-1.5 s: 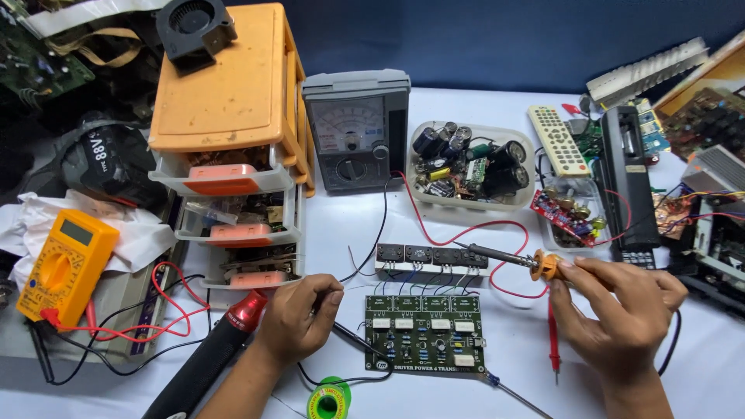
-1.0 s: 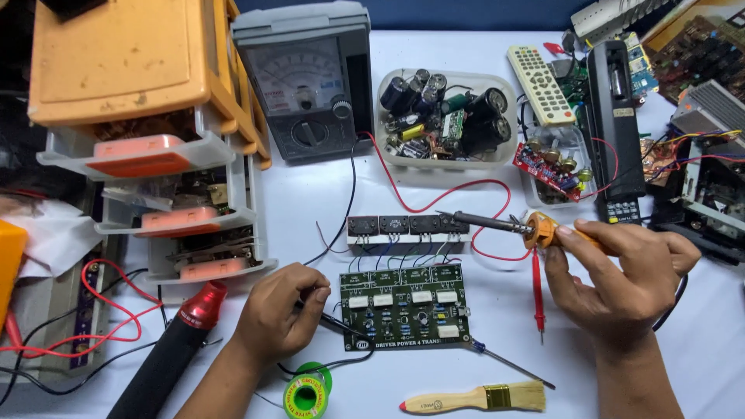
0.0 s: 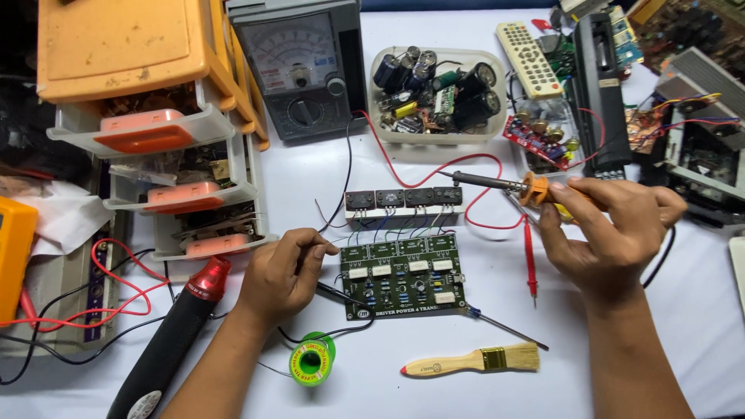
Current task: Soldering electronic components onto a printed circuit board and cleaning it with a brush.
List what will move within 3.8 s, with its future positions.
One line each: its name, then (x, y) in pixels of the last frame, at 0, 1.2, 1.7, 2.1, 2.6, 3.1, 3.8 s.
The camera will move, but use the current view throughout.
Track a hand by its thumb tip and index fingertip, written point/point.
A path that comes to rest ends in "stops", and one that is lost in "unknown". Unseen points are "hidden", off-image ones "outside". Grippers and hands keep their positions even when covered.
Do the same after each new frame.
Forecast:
orange soldering iron: (536, 190) (549, 190) (742, 301) (681, 305) (678, 314) (684, 326) (684, 326)
wooden paintbrush: (471, 361) (471, 361) (471, 361) (471, 361) (471, 361) (471, 361) (475, 345)
left hand: (322, 250)/(321, 244) (324, 244)/(323, 242) (312, 249)/(311, 246) (310, 248)/(308, 247) (313, 241)/(312, 240) (322, 243)/(323, 243) (308, 234)/(306, 222)
right hand: (553, 197)/(555, 193) (566, 190)/(570, 192) outside (681, 324)/(696, 314) (652, 342)/(715, 325) (565, 326)/(578, 307) (497, 362)/(490, 348)

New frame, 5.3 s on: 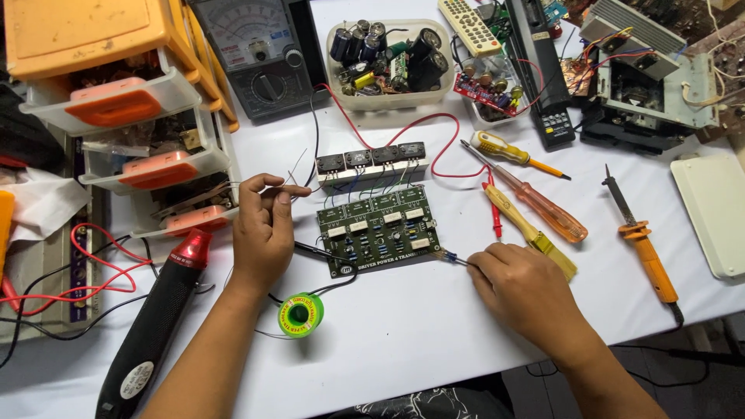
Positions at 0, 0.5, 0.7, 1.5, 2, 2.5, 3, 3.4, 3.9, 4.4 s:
clear-handled screwdriver with blue collar: (461, 261) (554, 198) (608, 161) (360, 125) (356, 135) (357, 135) (360, 132) stops
strand of solder wire: (296, 164) (292, 163) (284, 159) (263, 332) stops
left hand: (285, 197)/(281, 189) (281, 196)/(279, 188) (280, 199)/(289, 186) (311, 203)/(316, 172) (310, 202)/(314, 170) (313, 203)/(314, 171) stops
right hand: (473, 267)/(476, 266) (546, 273)/(537, 277) (552, 206)/(560, 189) (338, 153)/(331, 148) (338, 161)/(329, 154) (337, 163)/(327, 158) (342, 160)/(333, 156) stops

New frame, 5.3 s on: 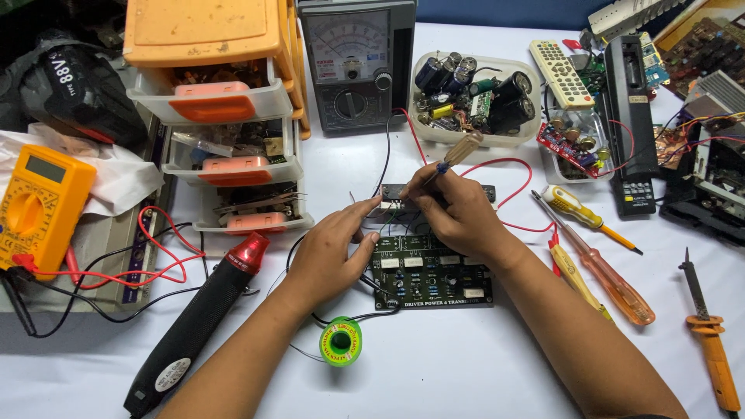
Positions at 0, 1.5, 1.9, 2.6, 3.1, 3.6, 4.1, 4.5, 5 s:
clear-handled screwdriver with blue collar: (441, 169) (495, 164) (476, 166) (475, 167) (477, 167) (476, 167) (491, 159) (481, 166) (554, 140)
right hand: (417, 193)/(406, 188) (448, 187)/(447, 173) (441, 186)/(437, 179) (440, 187)/(435, 182) (444, 188)/(438, 183) (445, 190)/(440, 184) (456, 185)/(452, 181) (449, 189)/(443, 184) (492, 164)/(490, 159)

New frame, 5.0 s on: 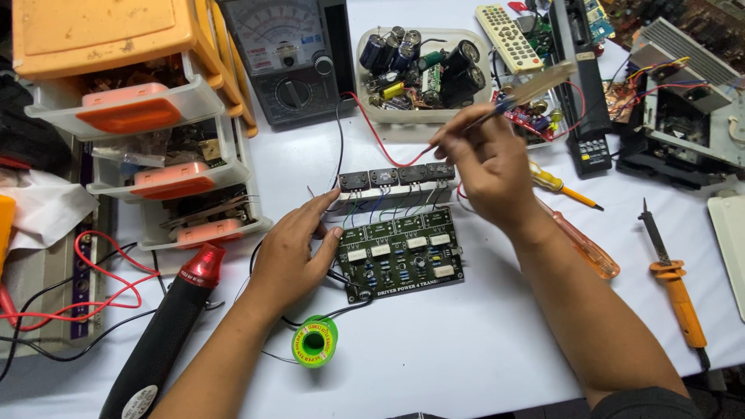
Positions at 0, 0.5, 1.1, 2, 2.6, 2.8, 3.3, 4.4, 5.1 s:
clear-handled screwdriver with blue collar: (503, 106) (469, 145) (472, 141) (468, 142) (467, 142) (468, 140) (480, 139) (472, 142) (483, 134)
right hand: (445, 139)/(443, 134) (432, 168)/(427, 164) (434, 167)/(430, 165) (433, 168)/(428, 166) (432, 167)/(427, 165) (432, 167)/(428, 165) (439, 165)/(436, 163) (437, 167)/(434, 164) (442, 163)/(439, 159)

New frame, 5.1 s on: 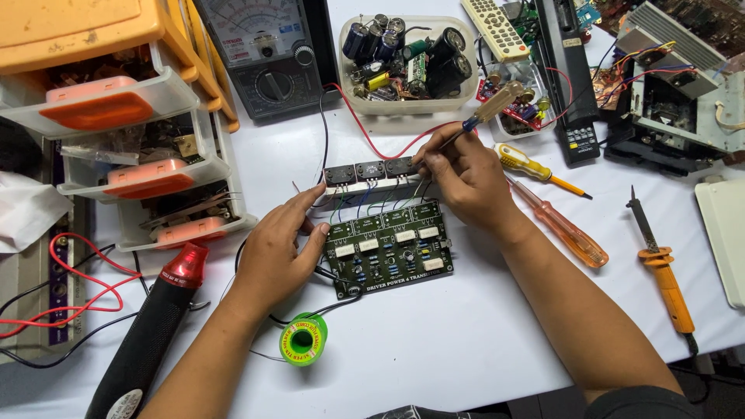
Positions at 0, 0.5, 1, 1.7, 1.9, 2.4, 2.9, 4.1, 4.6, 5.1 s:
clear-handled screwdriver with blue collar: (469, 125) (462, 127) (462, 129) (520, 123) (507, 143) (500, 144) (499, 140) (499, 136) (490, 135) (482, 141)
left hand: (321, 226)/(324, 184) (321, 225)/(324, 184) (322, 225)/(324, 184) (322, 225)/(324, 184) (321, 226)/(323, 185) (322, 224)/(322, 185) (321, 226)/(322, 187) (475, 337)/(487, 301) unknown
right hand: (428, 155)/(426, 152) (427, 158)/(422, 155) (426, 156)/(423, 154) (466, 144)/(466, 139) (455, 159)/(455, 155) (452, 162)/(451, 160) (452, 158)/(450, 157) (452, 159)/(453, 153) (447, 156)/(446, 153) (442, 162)/(443, 156)

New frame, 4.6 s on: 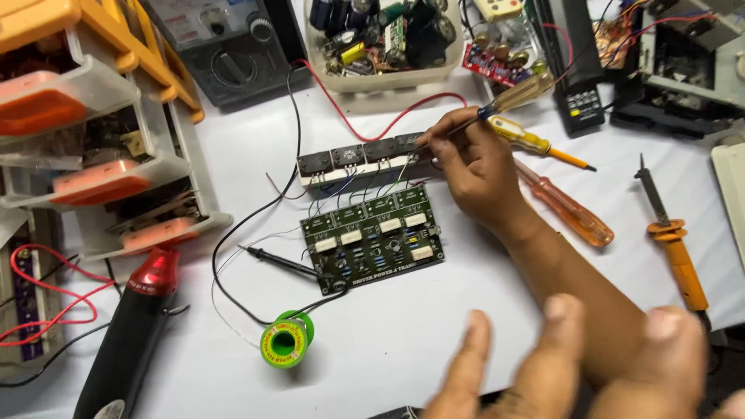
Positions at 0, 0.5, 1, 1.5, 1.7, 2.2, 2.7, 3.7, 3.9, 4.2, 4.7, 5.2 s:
clear-handled screwdriver with blue collar: (484, 113) (478, 120) (486, 119) (487, 116) (493, 116) (488, 119) (490, 115) (496, 118) (495, 118) (599, 74) (472, 247) (471, 258)
strand of solder wire: (213, 291) (213, 291) (213, 291) (213, 291) (213, 291) (213, 291) (213, 291) (241, 359) (240, 359) (241, 362) (244, 367) (254, 192)
right hand: (437, 139)/(436, 135) (432, 146)/(433, 139) (439, 146)/(439, 139) (439, 141)/(437, 138) (442, 139)/(443, 137) (441, 142)/(441, 140) (442, 144)/(442, 140) (448, 144)/(449, 139) (448, 143)/(448, 140) (508, 127)/(510, 108) (489, 282)/(485, 257) (667, 269)/(711, 248)

